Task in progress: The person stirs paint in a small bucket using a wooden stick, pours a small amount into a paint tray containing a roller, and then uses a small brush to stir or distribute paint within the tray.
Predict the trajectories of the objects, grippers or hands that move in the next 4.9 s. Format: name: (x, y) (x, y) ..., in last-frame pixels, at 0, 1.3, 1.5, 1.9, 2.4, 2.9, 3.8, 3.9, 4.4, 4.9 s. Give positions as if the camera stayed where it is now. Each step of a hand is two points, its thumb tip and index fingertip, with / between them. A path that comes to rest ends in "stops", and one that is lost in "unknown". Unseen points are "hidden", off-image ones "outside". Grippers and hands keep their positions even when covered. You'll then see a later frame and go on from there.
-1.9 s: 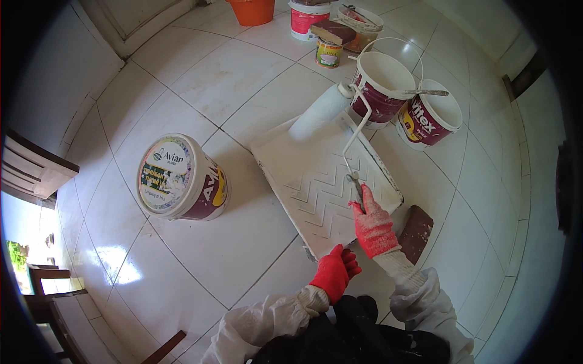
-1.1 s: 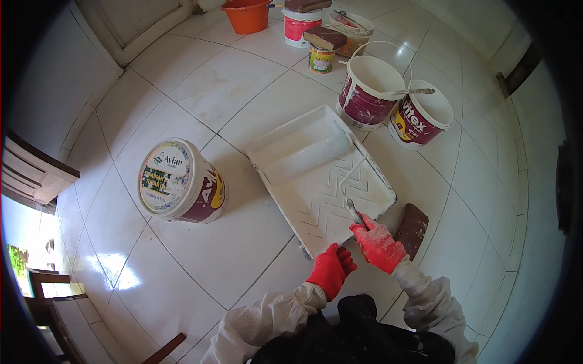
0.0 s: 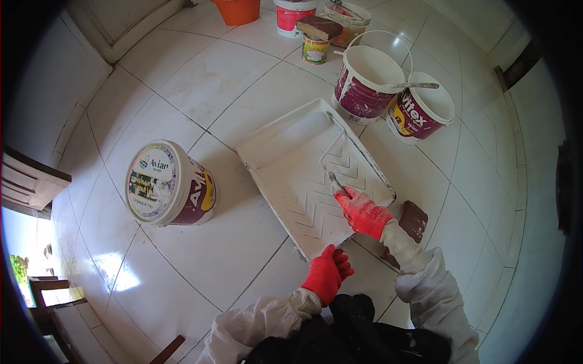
white paint roller: (292, 136) (315, 177) (308, 164) (300, 143) (324, 131) (343, 112) (306, 108) (306, 110) (302, 137) (302, 153)
right hand: (338, 196)/(340, 203) (369, 241)/(368, 243) (360, 228)/(359, 233) (343, 214)/(346, 210) (370, 212)/(378, 197) (384, 201)/(396, 182) (348, 201)/(360, 180) (345, 202)/(357, 182) (342, 222)/(349, 205) (352, 219)/(348, 218)

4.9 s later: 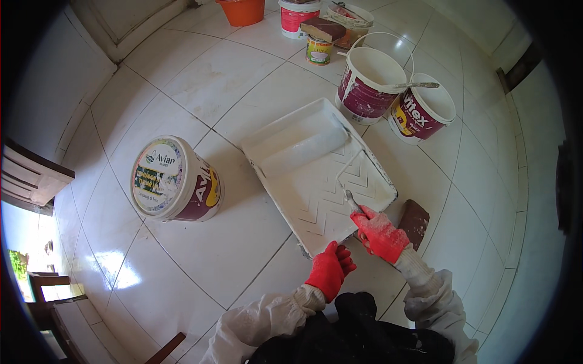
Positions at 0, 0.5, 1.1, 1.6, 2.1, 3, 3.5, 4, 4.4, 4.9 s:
white paint roller: (305, 151) (296, 139) (297, 134) (315, 165) (332, 189) (321, 177) (328, 187) (332, 197) (306, 153) (297, 139)
left hand: (334, 243)/(343, 248) (333, 244)/(342, 249) (331, 243)/(338, 245) (331, 242)/(340, 246) (333, 255)/(341, 260) (319, 257)/(300, 246) (319, 257)/(298, 244) (318, 254)/(295, 239) stops
right hand: (354, 216)/(351, 216) (341, 197)/(342, 205) (339, 190)/(339, 201) (365, 227)/(364, 234) (393, 259)/(389, 258) (377, 239)/(378, 246) (393, 255)/(391, 259) (391, 257)/(390, 259) (360, 213)/(361, 219) (339, 197)/(341, 204)

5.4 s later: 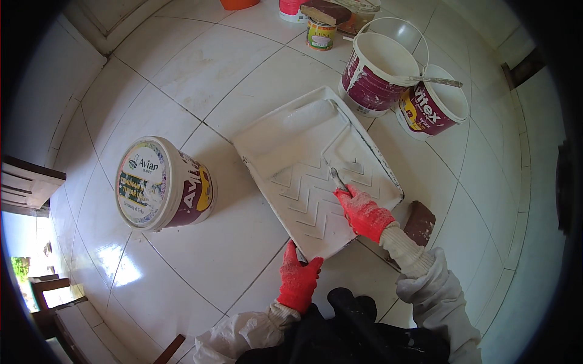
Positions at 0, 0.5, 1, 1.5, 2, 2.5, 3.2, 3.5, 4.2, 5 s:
white paint roller: (295, 126) (298, 142) (292, 118) (293, 94) (297, 88) (297, 127) (306, 151) (301, 143) (301, 134) (352, 100)
left hand: (320, 261)/(299, 241) (320, 258)/(299, 239) (318, 257)/(298, 237) (315, 252)/(300, 236) (315, 251)/(298, 233) (313, 248)/(301, 234) (308, 250)/(298, 236) stops
right hand: (337, 192)/(339, 197) (353, 207)/(348, 211) (379, 209)/(360, 212) (392, 199)/(386, 227) (396, 213)/(377, 224) (375, 220)/(365, 218) (361, 219)/(360, 224) (349, 208)/(351, 214) (349, 211)/(353, 202) (393, 197)/(404, 178)

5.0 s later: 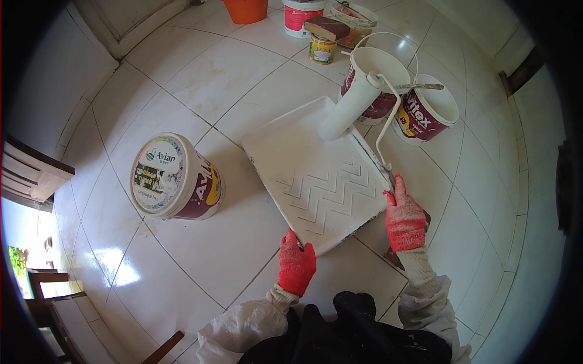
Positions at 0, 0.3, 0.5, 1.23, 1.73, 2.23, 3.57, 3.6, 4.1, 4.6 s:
white paint roller: (351, 107) (344, 98) (333, 94) (306, 118) (307, 150) (300, 137) (318, 165) (320, 167) (344, 204) (348, 212)
left hand: (309, 245)/(300, 234) (310, 246)/(301, 234) (309, 246)/(300, 233) (310, 245)/(300, 232) (310, 245)/(302, 232) (309, 246)/(299, 233) (310, 242)/(299, 229) (310, 243)/(299, 229) (302, 249)/(285, 231) (311, 248)/(292, 229)
right hand: (389, 195)/(400, 177) (382, 185)/(393, 166) (370, 179)/(381, 161) (342, 212)/(353, 195) (351, 218)/(350, 211) (341, 198)/(341, 204) (370, 230)/(367, 233) (372, 232)/(369, 235) (407, 275)/(403, 263) (404, 274)/(402, 276)

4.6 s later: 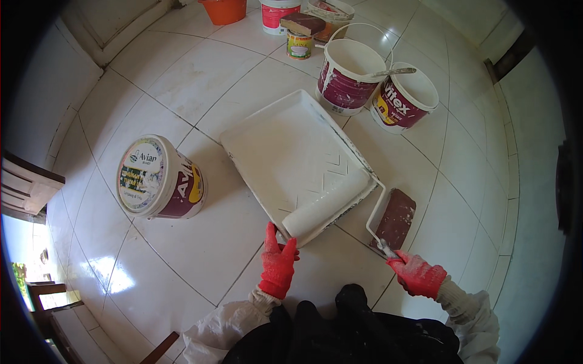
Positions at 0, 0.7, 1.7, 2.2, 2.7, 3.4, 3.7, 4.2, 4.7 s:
white paint roller: (328, 202) (281, 143) (277, 93) (286, 86) (275, 96) (286, 154) (281, 116) (292, 148) (302, 161)
left hand: (293, 240)/(274, 223) (298, 242)/(274, 221) (298, 240)/(274, 223) (298, 240)/(274, 221) (297, 241)/(275, 221) (296, 242)/(273, 224) (296, 243)/(273, 225) (290, 241)/(269, 225) (279, 230)/(264, 221)
right hand: (389, 261)/(389, 264) (334, 202)/(333, 205) (362, 182)/(356, 203) (366, 184)/(342, 187) (361, 193)/(340, 199) (354, 226)/(346, 230) (358, 210)/(340, 213) (358, 220)/(351, 225) (357, 228)/(359, 227)

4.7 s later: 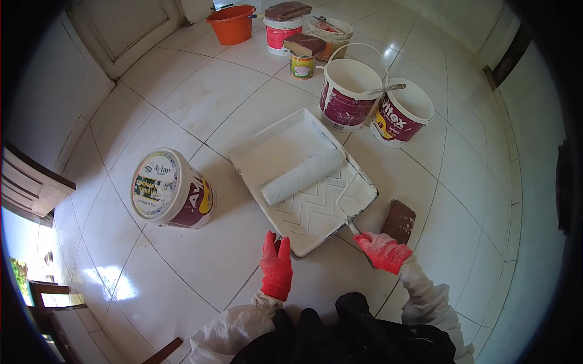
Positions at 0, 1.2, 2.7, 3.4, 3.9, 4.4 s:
paint-spattered brown brick: (398, 223) (390, 224) (219, 93) outside outside outside
left hand: (285, 240)/(270, 232) (285, 224)/(273, 226) (228, 158)/(228, 149) (141, 91)/(140, 127) (127, 148)/(124, 156) (145, 149)/(151, 157)
right hand: (358, 237)/(360, 237) (383, 221)/(410, 207) (265, 169)/(253, 106) outside (282, 5)/(302, 1) (279, 7)/(299, 1)

